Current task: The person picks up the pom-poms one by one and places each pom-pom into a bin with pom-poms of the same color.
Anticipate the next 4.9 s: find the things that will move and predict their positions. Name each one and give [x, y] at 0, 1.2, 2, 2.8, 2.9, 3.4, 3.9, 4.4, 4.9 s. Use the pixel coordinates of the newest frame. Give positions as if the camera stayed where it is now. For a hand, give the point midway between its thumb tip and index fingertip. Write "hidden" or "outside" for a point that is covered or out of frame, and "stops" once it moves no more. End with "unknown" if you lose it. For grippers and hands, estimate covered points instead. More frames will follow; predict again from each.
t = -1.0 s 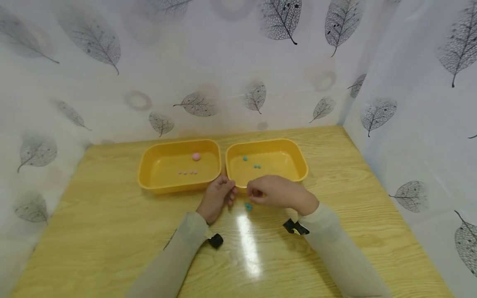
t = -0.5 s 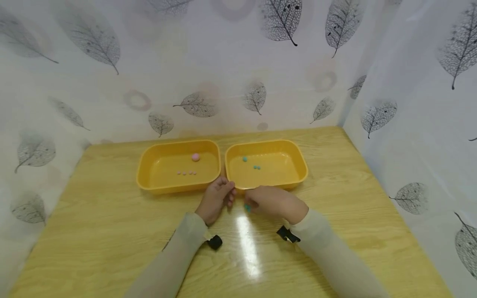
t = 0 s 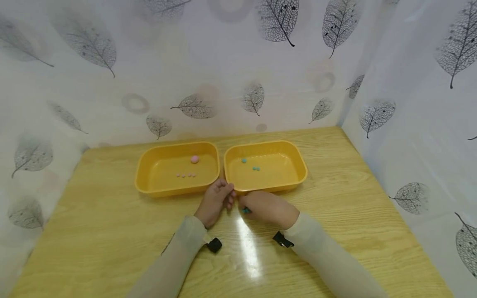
small blue pom-pom: [245, 209] hidden [249, 211] [249, 211] [249, 211] [248, 205] [257, 173] [262, 175] [263, 175]
right hand: [248, 214] [247, 214] [248, 217] [249, 215] [249, 215] [249, 210] [260, 182] [263, 178] [265, 178]

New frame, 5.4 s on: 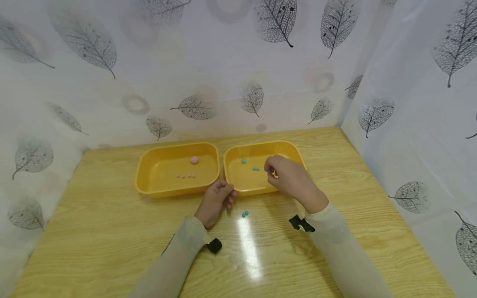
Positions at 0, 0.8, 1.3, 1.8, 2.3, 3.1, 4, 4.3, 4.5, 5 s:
small blue pom-pom: [267, 172] [271, 170] [273, 169] [273, 169] [274, 167] [278, 155] hidden hidden hidden [259, 168]
right hand: [268, 174] [273, 171] [274, 170] [274, 169] [275, 167] [278, 156] [266, 158] [266, 160] [265, 163] [262, 161]

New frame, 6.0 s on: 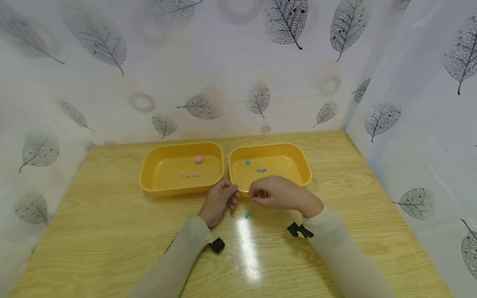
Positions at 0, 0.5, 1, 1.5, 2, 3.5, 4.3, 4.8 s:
small blue pom-pom: [250, 214] [250, 214] [250, 214] [251, 212] [253, 210] [252, 210] [255, 188] [267, 174]
right hand: [252, 201] [249, 218] [249, 217] [252, 215] [253, 214] [253, 215] [257, 192] [267, 176]

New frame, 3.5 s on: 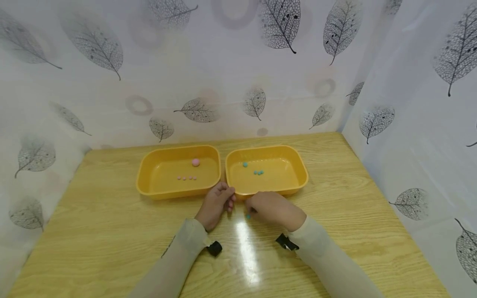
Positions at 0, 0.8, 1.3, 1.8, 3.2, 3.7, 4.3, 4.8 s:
small blue pom-pom: [249, 212] [251, 190] [263, 176] [270, 172] stops
right hand: [250, 217] [253, 194] [264, 178] [270, 172] stops

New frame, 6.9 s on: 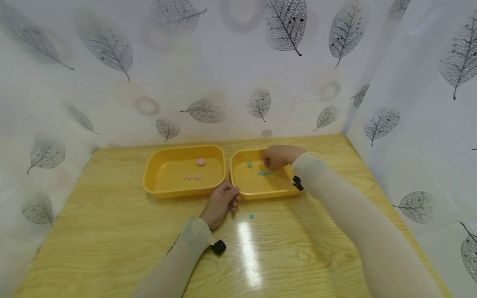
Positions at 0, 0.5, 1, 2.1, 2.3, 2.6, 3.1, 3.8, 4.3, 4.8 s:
small blue pom-pom: [252, 216] [252, 216] [252, 216] hidden hidden hidden hidden hidden [255, 196] [274, 165]
right hand: [273, 165] [260, 174] [254, 205] [254, 217] [253, 219] [253, 219] [254, 220] [253, 220] [259, 198] [274, 167]

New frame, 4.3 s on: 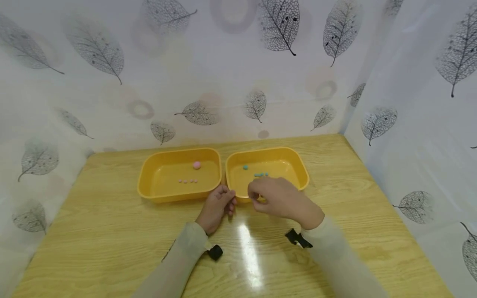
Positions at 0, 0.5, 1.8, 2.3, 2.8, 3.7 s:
small blue pom-pom: [250, 199] [270, 167] [273, 169] [272, 169] hidden hidden
right hand: [255, 201] [270, 169] [274, 169] [274, 169] [275, 161] unknown

